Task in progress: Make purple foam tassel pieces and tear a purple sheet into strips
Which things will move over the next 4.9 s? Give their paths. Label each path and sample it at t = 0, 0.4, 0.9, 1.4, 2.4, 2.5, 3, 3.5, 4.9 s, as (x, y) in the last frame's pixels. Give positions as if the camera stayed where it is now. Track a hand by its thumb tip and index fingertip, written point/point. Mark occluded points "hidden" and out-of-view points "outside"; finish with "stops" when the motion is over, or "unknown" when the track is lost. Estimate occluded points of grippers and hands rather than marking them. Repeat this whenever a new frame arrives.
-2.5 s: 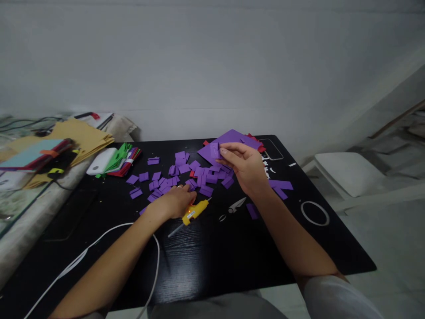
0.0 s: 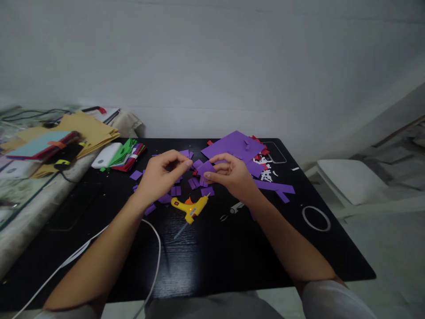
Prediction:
small purple foam piece: (207, 170) (208, 173) (208, 178) (219, 168) (205, 170) (206, 170) (206, 172) (207, 171) (209, 168)
left hand: (192, 162)/(189, 168) (189, 159)/(190, 165) (190, 156)/(187, 166) (185, 159)/(181, 161) (198, 167)/(197, 174) (195, 166)/(194, 169) (187, 173)/(178, 162) (181, 164)/(175, 160) (201, 173)/(202, 158)
right hand: (203, 174)/(211, 162) (205, 181)/(208, 172) (199, 181)/(194, 181) (214, 166)/(213, 166) (200, 179)/(205, 170) (201, 178)/(206, 170) (201, 180)/(204, 171) (202, 180)/(204, 170) (205, 175)/(209, 166)

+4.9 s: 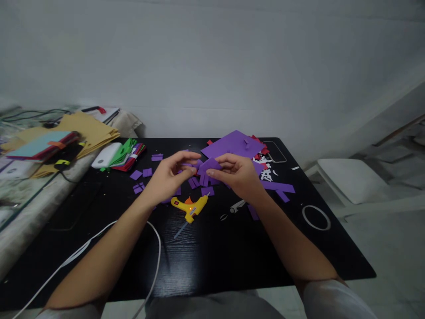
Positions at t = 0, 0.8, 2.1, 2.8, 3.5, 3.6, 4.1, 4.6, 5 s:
small purple foam piece: (209, 167) (216, 160) (218, 159) (206, 172) stops
left hand: (200, 172)/(202, 158) (204, 172)/(202, 181) (184, 166)/(188, 156) (204, 172)/(200, 177) (205, 169)/(201, 171) (205, 170)/(202, 170) (203, 169)/(201, 171) (202, 170)/(201, 172) (202, 170)/(199, 174)
right hand: (205, 174)/(209, 165) (212, 166)/(216, 158) (213, 163)/(220, 157) (200, 182)/(204, 172) (201, 177)/(204, 171) (201, 178)/(204, 172) (202, 174)/(204, 171) (203, 174)/(204, 174) (203, 174)/(202, 176)

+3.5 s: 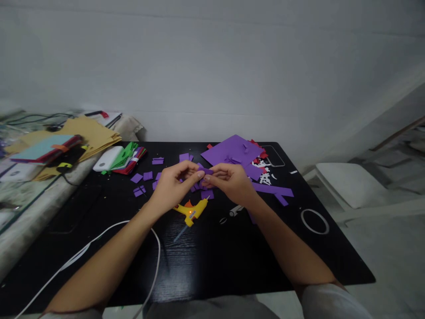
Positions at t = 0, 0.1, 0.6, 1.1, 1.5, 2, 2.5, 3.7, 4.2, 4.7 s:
small purple foam piece: (206, 173) (206, 174) (205, 173) (205, 174) (205, 173) (204, 174) (203, 172) (198, 174) (191, 169) (191, 168)
right hand: (202, 181)/(204, 175) (201, 181)/(204, 176) (203, 178)/(204, 174) (204, 178)/(204, 178) (203, 177)/(203, 179) (204, 177)/(204, 178) (202, 179)/(208, 182) (205, 177)/(207, 180) (208, 173)/(209, 176) (211, 170)/(205, 177)

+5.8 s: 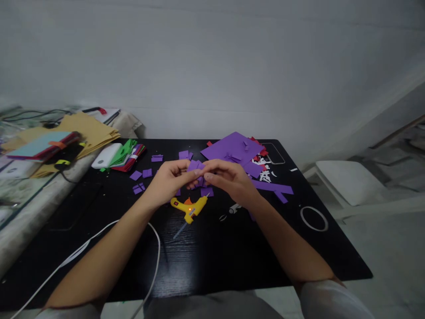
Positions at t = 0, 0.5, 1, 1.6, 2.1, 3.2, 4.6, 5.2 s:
small purple foam piece: (195, 167) (198, 170) (199, 163) (195, 158) (195, 162) (196, 161) (119, 135) (139, 150)
left hand: (204, 172)/(200, 178) (204, 179)/(195, 186) (199, 168)/(194, 170) (195, 163)/(188, 167) (193, 167)/(187, 171) (194, 165)/(189, 169) (117, 135)/(120, 148) (140, 144)/(139, 158)
right hand: (206, 176)/(203, 174) (205, 172)/(200, 174) (205, 170)/(206, 170) (205, 174)/(203, 174) (244, 144)/(239, 149) (209, 170)/(206, 162) (161, 272)/(180, 287) (178, 299)/(187, 300)

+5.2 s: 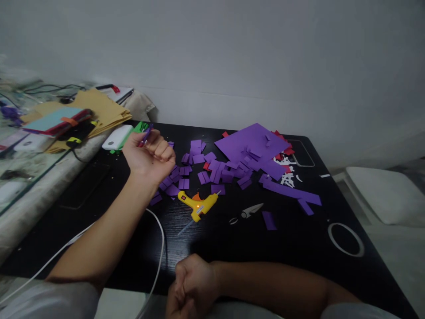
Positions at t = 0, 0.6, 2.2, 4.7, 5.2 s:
left hand: (147, 127)/(145, 144) (150, 128)/(150, 145) (158, 203)/(161, 198) (149, 184)/(147, 190) (168, 180)/(165, 188)

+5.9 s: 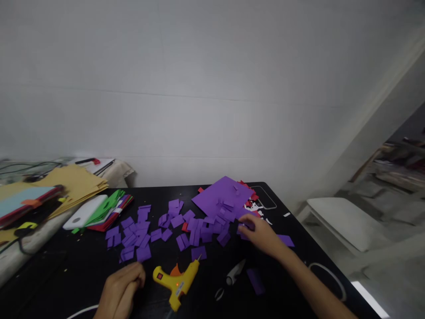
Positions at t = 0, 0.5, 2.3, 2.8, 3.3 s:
large purple foam sheet: (222, 197) (222, 197) (247, 168) (267, 117) (243, 140)
left hand: (137, 276)/(137, 292) (134, 270)/(137, 286) (126, 269)/(134, 276) (125, 268)/(132, 273) (147, 259)/(155, 247)
right hand: (239, 227)/(237, 223) (246, 194)/(246, 189) (272, 152)/(272, 149) (293, 68)/(305, 71) (286, 115)/(285, 108)

